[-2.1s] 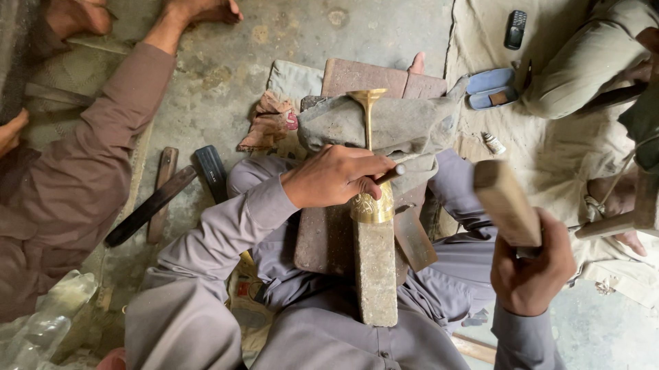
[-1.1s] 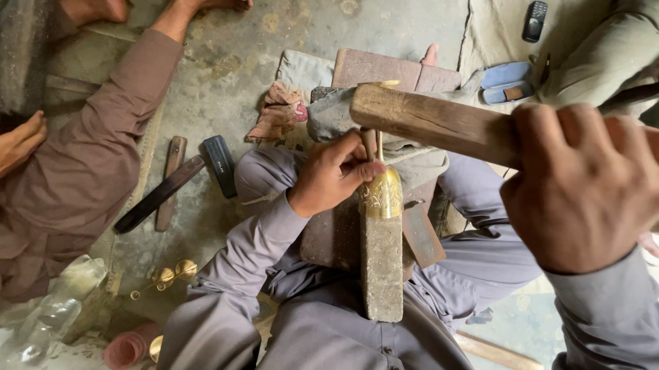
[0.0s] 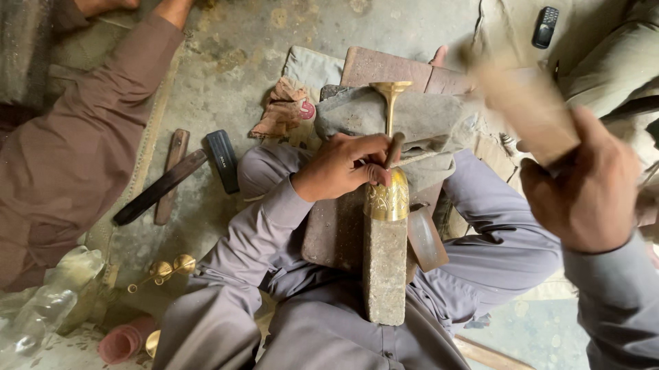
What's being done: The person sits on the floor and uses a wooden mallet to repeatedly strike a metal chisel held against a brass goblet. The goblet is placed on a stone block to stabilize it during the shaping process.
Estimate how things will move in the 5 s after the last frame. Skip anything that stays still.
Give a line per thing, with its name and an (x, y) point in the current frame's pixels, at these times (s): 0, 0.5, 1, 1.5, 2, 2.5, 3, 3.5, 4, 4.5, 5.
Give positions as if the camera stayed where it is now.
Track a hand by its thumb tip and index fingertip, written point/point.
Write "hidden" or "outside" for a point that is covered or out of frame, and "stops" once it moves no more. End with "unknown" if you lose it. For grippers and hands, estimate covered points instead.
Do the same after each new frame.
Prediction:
wooden mallet: (541, 125) (583, 170) (592, 165) (578, 150) (507, 187) (574, 110) (471, 90) (493, 74) (500, 81) (461, 115) (464, 106)
metal chisel: (393, 152) (405, 166) (401, 152) (398, 155) (366, 142) (397, 138) (399, 136) (398, 137) (396, 139) (400, 142) (403, 144)
left hand: (396, 181)/(393, 158) (398, 189)/(412, 159) (397, 178)/(396, 153) (397, 180)/(398, 154) (383, 154)/(374, 144) (411, 160)/(397, 134) (409, 157)/(401, 137) (407, 157)/(400, 140) (407, 158)/(400, 144) (409, 161)/(405, 146) (409, 165)/(406, 148)
right hand: (538, 157)/(549, 129) (540, 180)/(553, 171) (563, 188)/(585, 174) (547, 170)/(562, 161) (541, 189)/(550, 175) (519, 180)/(553, 146) (501, 145)/(506, 114) (489, 143)/(492, 102) (485, 144)/(489, 103) (511, 142)/(503, 132) (508, 153)/(497, 115)

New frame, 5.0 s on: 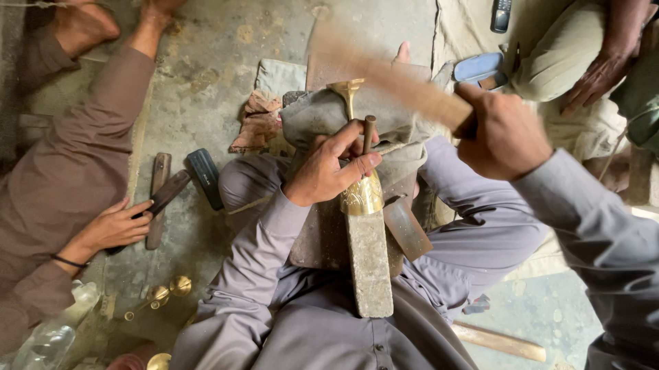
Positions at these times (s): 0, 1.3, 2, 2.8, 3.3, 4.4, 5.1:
wooden mallet: (422, 95) (461, 165) (450, 245) (426, 243) (480, 175) (499, 186) (510, 172)
metal chisel: (368, 139) (348, 146) (354, 148) (337, 155) (387, 176) stops
left hand: (376, 158)/(372, 143) (362, 160)/(357, 143) (369, 161)/(358, 144) (363, 175)/(339, 140) (388, 195)/(394, 159) (388, 193)/(391, 171) (388, 194)/(392, 168)
right hand: (473, 134)/(458, 99) (450, 213)/(478, 185) (445, 200)/(456, 165) (426, 232)/(439, 207) (457, 219)/(483, 190) (493, 189)/(505, 171) (499, 179)/(528, 130)

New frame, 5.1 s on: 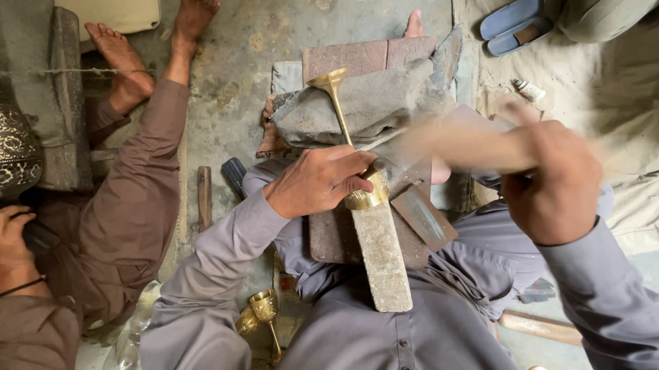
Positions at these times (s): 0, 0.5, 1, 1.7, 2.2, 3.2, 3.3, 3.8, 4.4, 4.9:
wooden mallet: (499, 149) (508, 157) (510, 146) (519, 160) (474, 201) (430, 124) (436, 90) (413, 66) (441, 62) (419, 127)
metal chisel: (371, 169) (371, 167) (374, 169) (379, 168) (356, 159) (329, 143) (341, 146) (351, 146) (350, 149) (357, 154)
left hand: (372, 188)/(373, 161) (373, 187)/(372, 162) (374, 187)/(378, 157) (374, 187)/(383, 153) (369, 176)/(367, 152) (347, 158)/(341, 141) (351, 163)/(350, 142) (363, 168)/(352, 153) (361, 174)/(352, 155) (365, 174)/(358, 158)
right hand: (501, 156)/(522, 92) (507, 164)/(505, 109) (506, 169)/(514, 106) (512, 189)/(515, 153) (487, 221)/(499, 199) (462, 142)/(471, 114) (474, 138)/(490, 110) (451, 118)/(453, 103) (457, 126)/(454, 108) (451, 138)/(449, 111)

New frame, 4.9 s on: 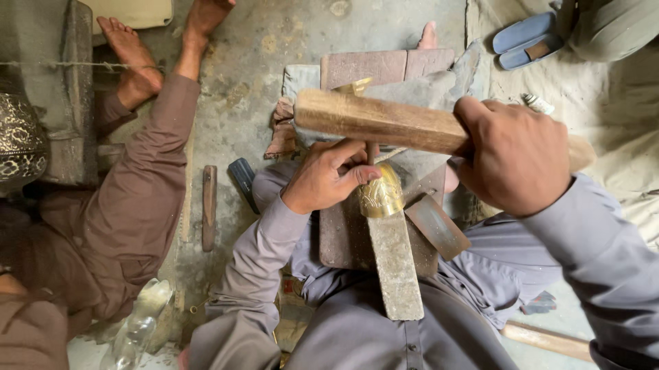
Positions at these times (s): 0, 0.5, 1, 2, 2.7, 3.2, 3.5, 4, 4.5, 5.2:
wooden mallet: (438, 131) (401, 140) (472, 88) (461, 92) (423, 55) (471, 99) (466, 69) (493, 87) (521, 48) (470, 152)
metal chisel: (372, 154) (321, 155) (367, 149) (367, 154) (366, 148) (360, 146) (358, 143) stops
left hand: (379, 174)/(371, 158) (337, 160)/(328, 147) (383, 162)/(371, 144) (380, 159)/(375, 140) (380, 161)/(375, 141) (376, 151)/(371, 139) (381, 149)/(358, 152) (377, 148)/(360, 148) (379, 147)/(359, 148) (375, 146)/(364, 135)
right hand: (467, 143)/(467, 116) (385, 201)/(386, 157) (478, 172)/(507, 108) (500, 89)/(488, 77) (472, 94)/(471, 72) (489, 91)/(490, 86) (502, 94)/(495, 41) (540, 89)/(521, 64) (508, 92)/(517, 46) (503, 183)/(508, 163)

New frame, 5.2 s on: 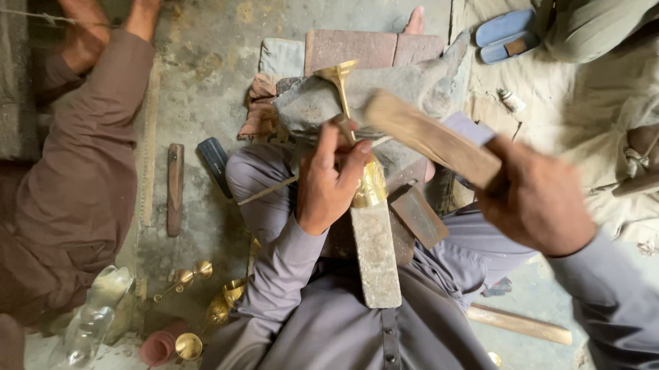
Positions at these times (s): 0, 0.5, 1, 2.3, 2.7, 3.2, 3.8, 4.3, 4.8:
wooden mallet: (453, 152) (447, 196) (394, 61) (437, 98) (475, 49) (467, 45) (451, 85) (425, 66) (484, 71)
metal chisel: (348, 136) (328, 141) (338, 141) (327, 140) (344, 133) (350, 135) (352, 135) (352, 133) (361, 136)
left hand: (364, 143)/(352, 131) (347, 146)/(334, 135) (358, 149)/(346, 140) (343, 143)/(336, 128) (358, 153)/(352, 130) (364, 157)/(353, 143) (365, 154)/(348, 149) (364, 154)/(350, 145) (375, 157)/(354, 146)
right hand: (483, 184)/(488, 165) (419, 224)/(436, 203) (445, 105)/(443, 61) (463, 99)/(461, 73) (456, 117)/(477, 83) (456, 99)/(465, 67) (466, 90)/(467, 86) (477, 107)/(475, 93) (478, 135)/(499, 99)

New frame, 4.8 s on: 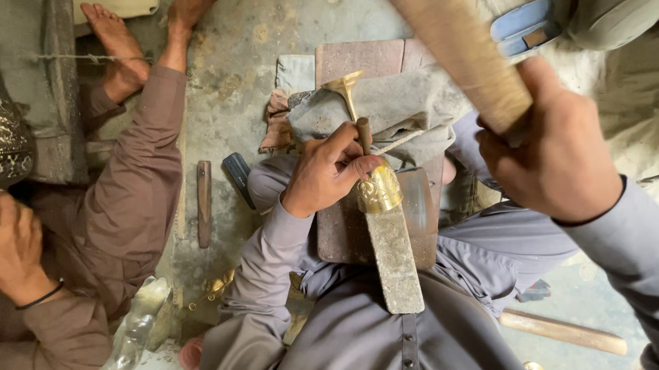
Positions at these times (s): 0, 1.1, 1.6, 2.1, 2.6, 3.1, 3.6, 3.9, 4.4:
wooden mallet: (479, 67) (511, 67) (513, 100) (513, 90) (509, 80) (498, 58) (498, 64) (542, 65) (514, 110)
metal chisel: (364, 139) (415, 116) (406, 121) (404, 121) (399, 116) (397, 119) (385, 129) (391, 138) (393, 142)
left hand: (380, 159)/(359, 149) (421, 139)/(407, 119) (415, 145)/(394, 129) (414, 138)/(398, 116) (412, 136)/(392, 119) (410, 138)/(390, 124) (406, 143)/(384, 118) (411, 149)/(389, 134) (412, 147)/(386, 144)
right hand: (478, 130)/(496, 94) (525, 128)/(530, 77) (541, 117)/(530, 88) (532, 99)/(535, 83) (538, 98)/(548, 70) (551, 100)/(549, 65) (565, 105)/(557, 67) (554, 109)/(560, 68) (544, 121)/(534, 91)

